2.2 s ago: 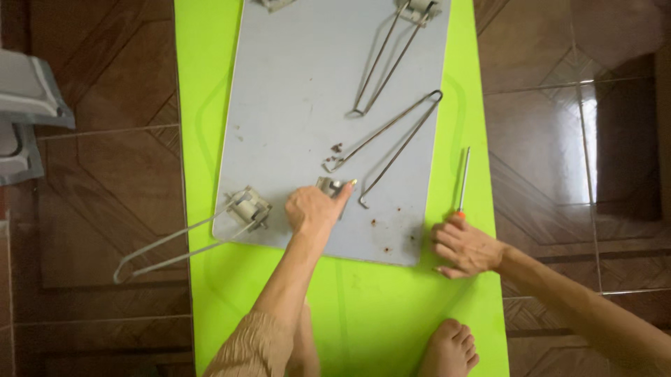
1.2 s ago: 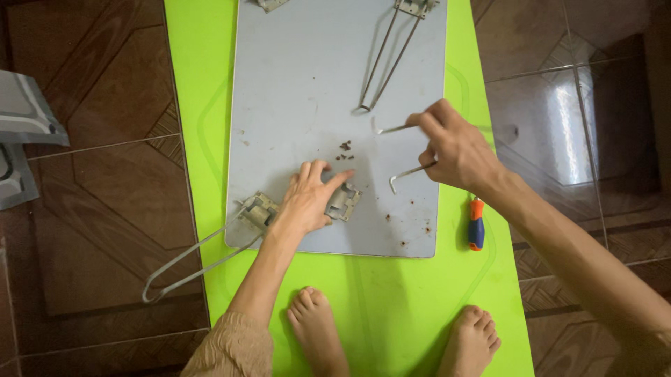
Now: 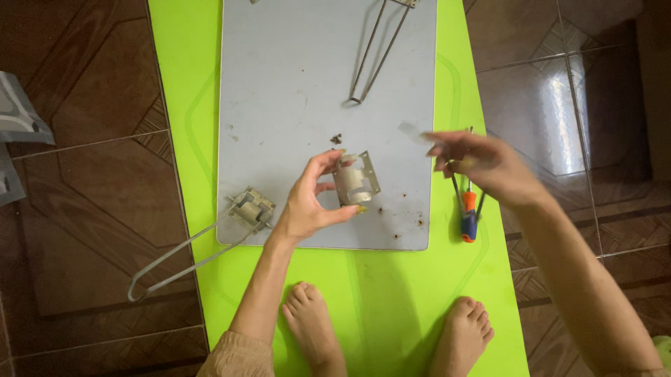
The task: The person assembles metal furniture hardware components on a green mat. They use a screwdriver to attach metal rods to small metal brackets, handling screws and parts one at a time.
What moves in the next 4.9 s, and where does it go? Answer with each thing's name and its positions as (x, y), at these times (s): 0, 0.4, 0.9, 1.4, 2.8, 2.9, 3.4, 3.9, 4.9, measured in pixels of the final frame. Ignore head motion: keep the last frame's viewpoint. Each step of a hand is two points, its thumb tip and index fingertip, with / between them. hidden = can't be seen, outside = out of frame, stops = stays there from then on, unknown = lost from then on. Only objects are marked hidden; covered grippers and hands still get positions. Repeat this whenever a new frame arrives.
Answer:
metal hinge bracket: (356, 179) (361, 178) (372, 193) (376, 191) (386, 186) (383, 187) (382, 186) (400, 173) (385, 181)
dark metal hairpin rod: (457, 178) (472, 167) (489, 184) (506, 186) (505, 199) (503, 197) (502, 196) (469, 237) (440, 258)
left hand: (355, 210)/(339, 156) (354, 212)/(355, 145) (364, 225)/(371, 160) (373, 218)/(377, 159) (391, 203)/(386, 165) (389, 206)/(383, 165) (383, 211)/(376, 159) (379, 166)/(371, 180) (350, 145)/(395, 149)
right hand: (454, 169)/(430, 139) (465, 150)/(444, 156) (429, 178)/(436, 171) (420, 169)/(437, 173) (411, 182)/(431, 183) (412, 182)/(431, 180) (418, 181)/(432, 180) (428, 160)/(420, 202) (397, 222)/(407, 211)

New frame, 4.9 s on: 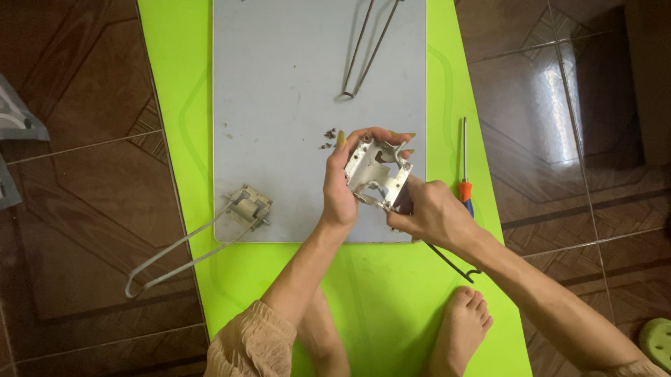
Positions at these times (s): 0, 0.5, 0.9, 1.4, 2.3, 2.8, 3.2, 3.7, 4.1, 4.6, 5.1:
metal hinge bracket: (379, 173) (380, 171) (379, 179) (378, 182) (375, 187) (399, 166) (421, 184) (419, 241) (441, 262) (421, 225) (427, 224)
dark metal hairpin rod: (438, 249) (442, 256) (445, 254) (445, 257) (440, 254) (415, 255) (387, 197) (351, 200) (377, 194) (374, 147) (395, 153)
left hand: (342, 138)/(388, 140) (344, 135)/(392, 135) (348, 143)/(393, 140) (357, 153)/(394, 145) (366, 165)/(391, 152) (393, 201)/(413, 160) (406, 229)/(411, 172) (396, 251)/(416, 217) (427, 242)/(441, 236) (403, 212)/(427, 194) (373, 200)/(360, 140)
right hand: (393, 213)/(403, 202) (394, 219)/(405, 215) (396, 223)/(407, 220) (393, 230)/(405, 226) (388, 232)/(401, 226) (384, 226)/(385, 211) (431, 241)/(418, 200) (427, 229)/(432, 202) (428, 289)/(453, 224) (405, 242)/(438, 197) (411, 238)/(442, 198)

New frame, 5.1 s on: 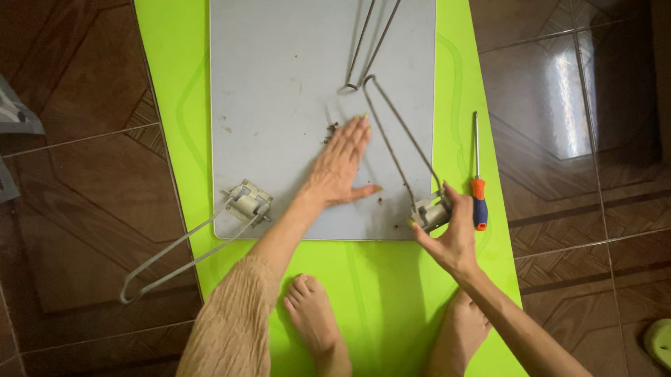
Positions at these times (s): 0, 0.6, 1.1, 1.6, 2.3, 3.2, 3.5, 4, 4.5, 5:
metal hinge bracket: (432, 212) (417, 215) (408, 195) stops
dark metal hairpin rod: (401, 139) (381, 150) (355, 135) (358, 136) (357, 135) (358, 131) (362, 129) stops
pile of small rusty screws: (331, 131) (318, 109) (303, 86) stops
left hand: (377, 187)/(365, 126) (357, 143)/(329, 77) (386, 211)/(391, 169) (377, 183)/(367, 146) (371, 179)/(344, 153) (371, 171)/(364, 169) (374, 167)/(366, 167) stops
right hand: (415, 225)/(448, 185) (401, 229)/(432, 188) (394, 222)/(408, 178) (395, 223)/(397, 193) (394, 223)/(433, 193) (398, 220)/(433, 194) (398, 220)/(433, 193) (399, 219)/(433, 194) (432, 207)/(432, 192) (436, 204)/(431, 191)

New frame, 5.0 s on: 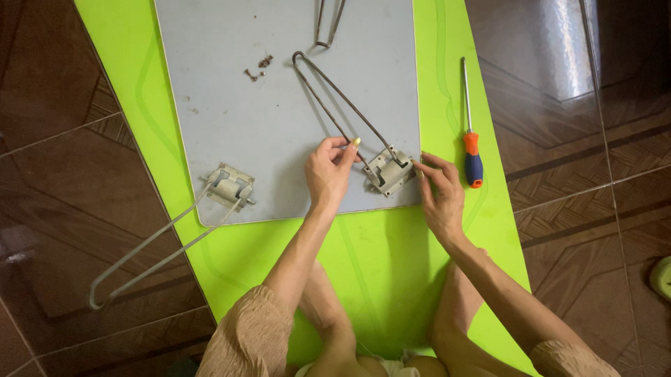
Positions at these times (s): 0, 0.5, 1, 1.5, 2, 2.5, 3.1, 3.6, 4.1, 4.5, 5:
dark metal hairpin rod: (337, 105) (338, 104) (339, 104) (341, 102) (340, 102) (340, 104) (341, 103) (340, 103) (324, 120) stops
orange and blue screwdriver: (471, 133) (471, 133) (471, 133) (471, 133) (471, 133) (471, 133) (471, 133) (471, 133) (455, 146) (438, 145) (356, 140)
left hand: (354, 144)/(348, 143) (356, 143)/(349, 144) (356, 142)/(349, 142) (355, 142)/(348, 142) (355, 142)/(349, 143) (355, 143)/(349, 143) (357, 142)/(350, 143) (355, 144)/(348, 144) (303, 133)/(291, 134) (252, 99)/(241, 91) (238, 89)/(232, 88)
right hand: (422, 176)/(416, 164) (423, 176)/(416, 163) (425, 177)/(417, 164) (427, 173)/(420, 161) (427, 176)/(418, 166) (425, 174)/(418, 165) (425, 175)/(417, 166) (425, 177)/(417, 167) (459, 169)/(490, 155) (453, 166)/(471, 160) (392, 163)/(404, 148)

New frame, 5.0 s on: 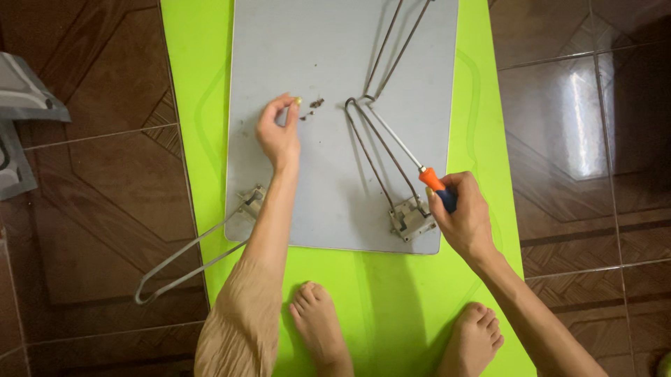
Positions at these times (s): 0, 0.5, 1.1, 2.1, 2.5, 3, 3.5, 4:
orange and blue screwdriver: (425, 171) (463, 218) (475, 233) (507, 236) (544, 226) (504, 227) (500, 223) (485, 226)
small rusty screw: (292, 99) (363, 169) (368, 185) (393, 195) (429, 202) (445, 217) stops
left hand: (296, 100)/(290, 98) (360, 172)/(354, 164) (365, 191)/(365, 177) (382, 195)/(388, 188) (423, 211)/(428, 190) (415, 237)/(441, 205) (410, 232)/(436, 197) (412, 231)/(438, 197)
right hand: (432, 193)/(446, 181) (483, 235)/(494, 223) (499, 249)/(506, 234) (573, 256)/(591, 239) (643, 249)/(641, 237) (540, 226)/(549, 219) (528, 219)/(542, 215) (494, 237)/(507, 212)

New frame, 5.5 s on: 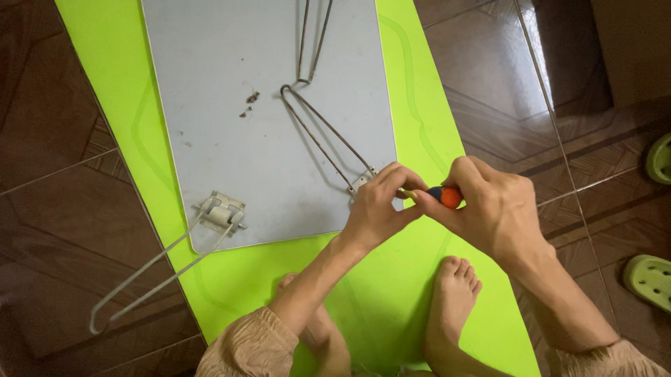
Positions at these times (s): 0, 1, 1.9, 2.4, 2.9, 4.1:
orange and blue screwdriver: (432, 196) (433, 195) (420, 195) (416, 196) (414, 202) (431, 202)
left hand: (427, 199)/(422, 184) (431, 212)/(426, 182) (424, 202)/(415, 188) (422, 206)/(415, 187) (415, 213)/(410, 193) (418, 208)/(422, 187)
right hand: (427, 197)/(455, 187) (439, 206)/(451, 184) (416, 204)/(445, 187) (424, 210)/(446, 192) (434, 222)/(410, 195) (436, 200)/(479, 199)

